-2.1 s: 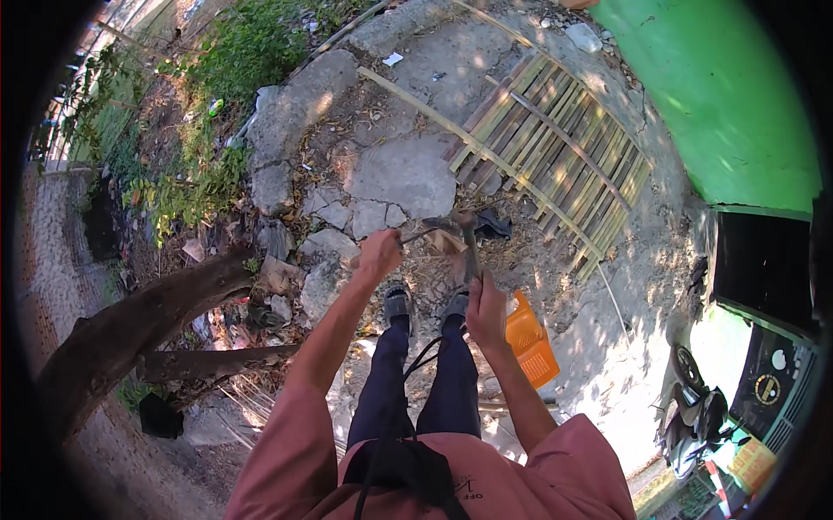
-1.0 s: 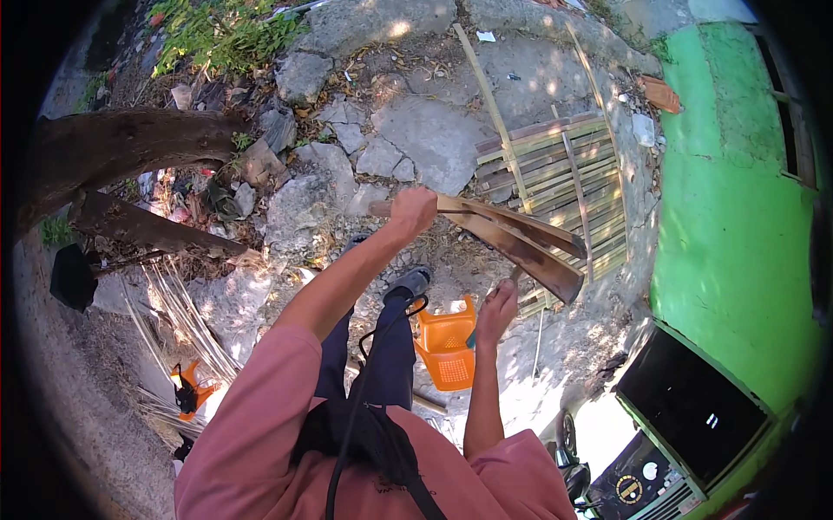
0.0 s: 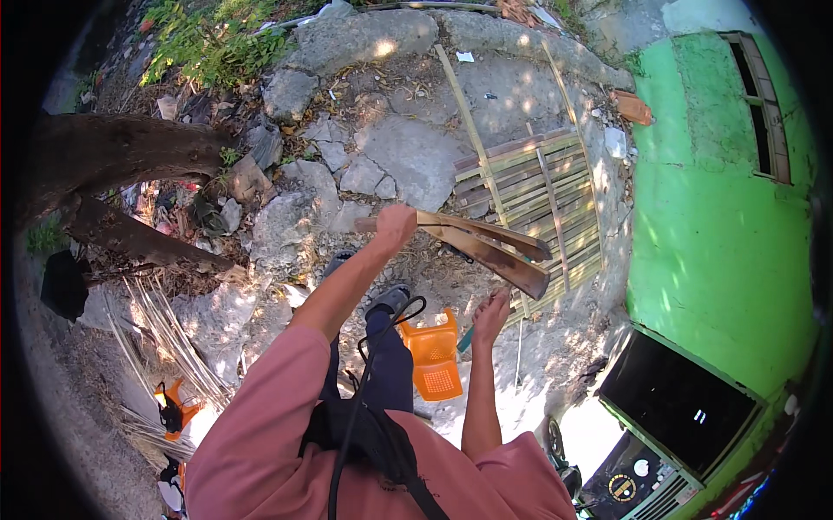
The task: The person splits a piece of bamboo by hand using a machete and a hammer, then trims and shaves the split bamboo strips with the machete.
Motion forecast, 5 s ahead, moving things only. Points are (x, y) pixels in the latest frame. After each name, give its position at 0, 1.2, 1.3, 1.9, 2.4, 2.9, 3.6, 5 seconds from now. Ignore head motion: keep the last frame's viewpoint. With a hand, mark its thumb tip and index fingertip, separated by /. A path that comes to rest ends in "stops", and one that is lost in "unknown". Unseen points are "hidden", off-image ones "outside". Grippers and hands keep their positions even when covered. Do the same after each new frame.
machete: (432, 225) (471, 177) (478, 180) (475, 187) (470, 190) (460, 193) (445, 196) (444, 203)
hammer with teal grip: (500, 296) (510, 205) (536, 208) (550, 225) (566, 221) (573, 228) (486, 230) (468, 230)
split bamboo piece: (487, 247) (483, 157) (480, 170) (479, 188) (483, 183) (485, 182) (479, 176) (478, 189)
left hand: (409, 218)/(408, 219) (430, 176)/(421, 175) (435, 178)/(425, 178) (444, 185)/(437, 185) (436, 190)/(433, 183) (430, 196)/(427, 191) (423, 199)/(421, 192) (420, 203)/(418, 196)
right hand: (503, 288)/(490, 296) (503, 221)/(494, 219) (528, 223)/(515, 219) (542, 217)/(533, 218) (545, 220)/(537, 221) (546, 227)/(537, 228) (491, 243)/(490, 247) (474, 235)/(474, 242)

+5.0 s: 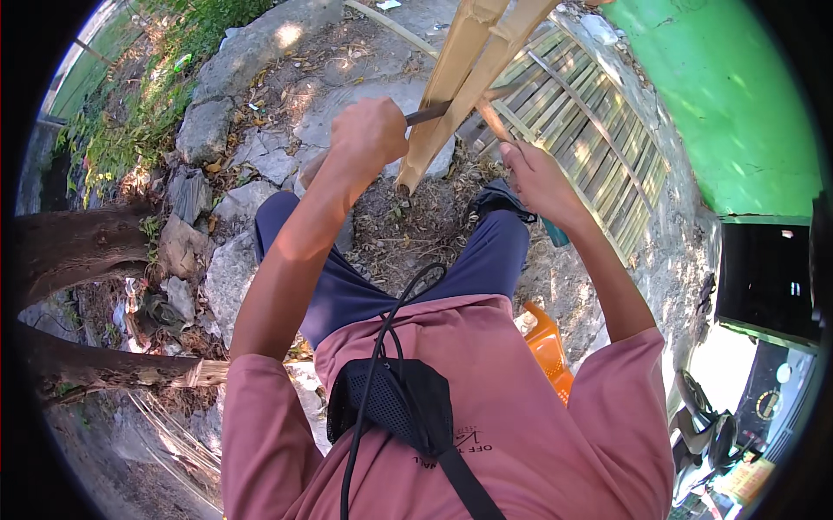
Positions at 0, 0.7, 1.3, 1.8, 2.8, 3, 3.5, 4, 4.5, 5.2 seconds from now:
machete: (431, 113) (423, 108) (434, 119) (425, 117) (418, 124) (422, 131) (418, 147) (411, 147) (416, 152) (412, 146)
hammer with teal grip: (498, 130) (632, 84) (497, 137) (516, 108) (580, 92) (499, 152) (520, 126) (566, 102) (590, 124) (503, 146)
split bamboo piece: (471, 58) (445, 70) (463, 78) (449, 60) (440, 57) (450, 57) (505, 60) (528, 49) (544, 54) (495, 42)
left hand: (388, 134)/(380, 128) (376, 134)/(366, 131) (393, 140)/(386, 132) (381, 144)/(373, 137) (375, 153)/(365, 150) (384, 157)/(376, 149) (392, 168)/(384, 161) (393, 168)/(386, 162) (396, 172)/(391, 167) (379, 177)/(374, 171)
right hand: (514, 130)/(521, 150) (600, 80)/(587, 108) (501, 146)/(507, 159) (521, 131)/(522, 147) (555, 109)/(542, 123) (501, 171)/(501, 178) (512, 152)/(510, 150) (540, 132)/(529, 153) (546, 145)/(537, 163) (507, 169)/(503, 174)

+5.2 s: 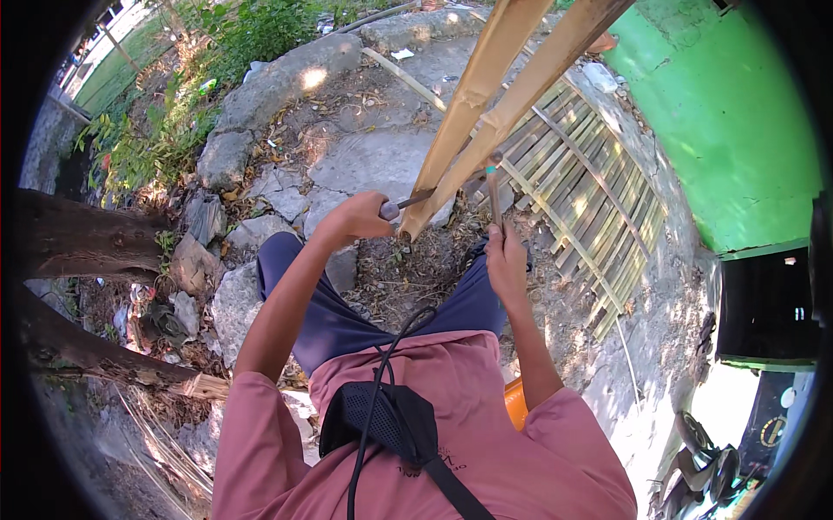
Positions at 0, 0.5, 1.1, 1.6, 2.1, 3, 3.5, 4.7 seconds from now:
machete: (414, 199) (402, 208) (408, 205) (417, 205) (420, 206) (417, 207) (415, 219) (418, 204)
hammer with teal grip: (495, 201) (476, 206) (495, 210) (481, 214) (490, 209) (501, 201) (503, 197) (482, 216)
split bamboo piece: (492, 104) (382, 83) (425, 96) (511, 112) (532, 113) (536, 104) (559, 117) (507, 115)
left hand: (383, 225)/(379, 219) (363, 246)/(353, 237) (371, 237)/(357, 231) (387, 229)/(376, 227) (394, 227)/(382, 227) (399, 226)/(387, 223) (406, 238)/(392, 235) (397, 231)/(383, 228)
right hand: (497, 223)/(494, 227) (472, 232)/(472, 230) (486, 230)/(491, 227) (495, 225)/(496, 228) (494, 217)/(494, 225) (500, 210)/(498, 224) (498, 205)/(493, 214) (489, 232)/(490, 235)

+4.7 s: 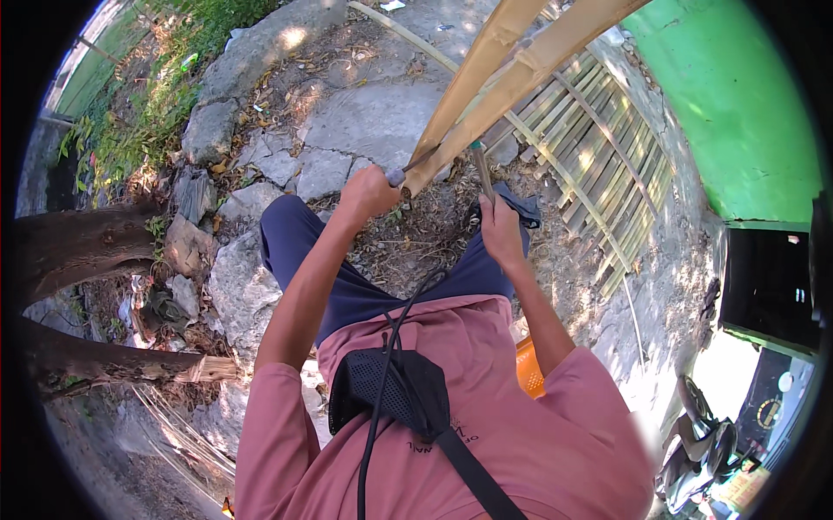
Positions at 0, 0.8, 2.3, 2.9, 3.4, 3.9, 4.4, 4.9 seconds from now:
machete: (414, 162) (410, 162) (402, 171) (409, 173) (410, 179) (394, 182) (396, 182) (408, 177)
hammer with teal grip: (484, 174) (474, 175) (533, 121) (463, 185) (480, 173) (511, 142) (558, 121) (481, 176)
split bamboo piece: (510, 65) (445, 70) (448, 81) (444, 83) (502, 87) (527, 61) (530, 60) (546, 66)
left hand: (392, 192)/(376, 190) (379, 193)/(363, 189) (375, 199)/(362, 200) (378, 201)/(363, 202) (381, 194)/(365, 191) (385, 200)/(372, 198) (392, 196)/(377, 194) (400, 199)/(389, 196)
right hand: (493, 192)/(493, 194) (482, 192)/(480, 198) (509, 155)/(501, 158) (480, 191)/(479, 197) (485, 186)/(483, 204) (503, 169)/(493, 190) (525, 158)/(512, 180) (503, 182)/(501, 201)

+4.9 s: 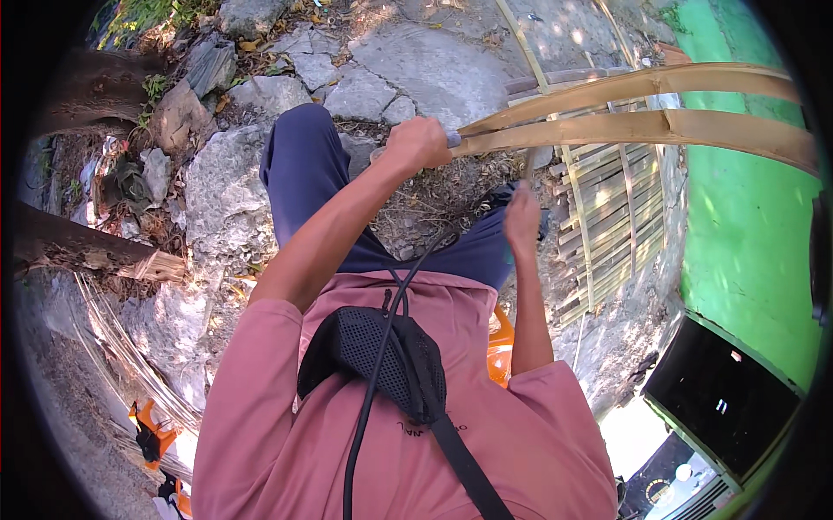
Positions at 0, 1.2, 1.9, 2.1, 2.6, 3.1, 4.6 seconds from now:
machete: (457, 136) (449, 130) (446, 131) (443, 134) (452, 139) (447, 139) (437, 137)
hammer with teal grip: (528, 169) (602, 154) (535, 154) (600, 163) (518, 167) (509, 170) (511, 155)
split bamboo piece: (638, 110) (568, 80) (545, 82) (570, 94) (623, 103) (625, 102) (606, 89)
left hand: (440, 154)/(428, 145) (417, 145)/(401, 138) (417, 143)/(402, 136) (421, 148)/(405, 137) (426, 149)/(412, 139) (430, 151)/(416, 142) (415, 150)/(403, 142)
right hand: (548, 185)/(535, 199) (566, 166)/(548, 172) (529, 178)/(510, 192) (564, 177)/(540, 184) (529, 177)/(517, 187) (510, 177)/(500, 193) (505, 166)/(492, 180)

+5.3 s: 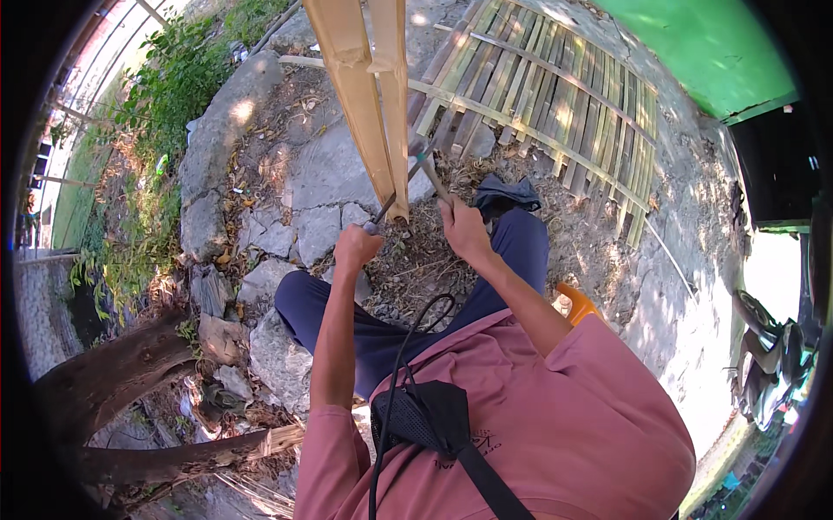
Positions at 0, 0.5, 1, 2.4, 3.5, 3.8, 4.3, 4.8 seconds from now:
machete: (388, 204) (386, 211) (386, 211) (396, 176) (417, 201) (447, 193) (539, 246) (548, 270)
hammer with teal grip: (435, 182) (436, 191) (441, 195) (591, 212) (544, 261) (531, 262) (545, 275) (545, 275)
split bamboo piece: (371, 78) (333, 87) (320, 92) (433, 90) (472, 159) (472, 159) (472, 159) (483, 157)
left hand: (373, 236)/(360, 239) (369, 242)/(359, 244) (368, 241)/(359, 244) (382, 207)/(375, 206) (380, 223)/(369, 220) (416, 232)/(405, 231) (519, 285)/(514, 264) (463, 233)/(458, 218)
right hand: (444, 190)/(448, 196) (443, 207)/(449, 218) (444, 208)/(451, 222) (587, 229)/(577, 246) (545, 278)/(551, 279) (529, 278)/(539, 271) (517, 272)/(504, 270) (516, 299)/(516, 300)

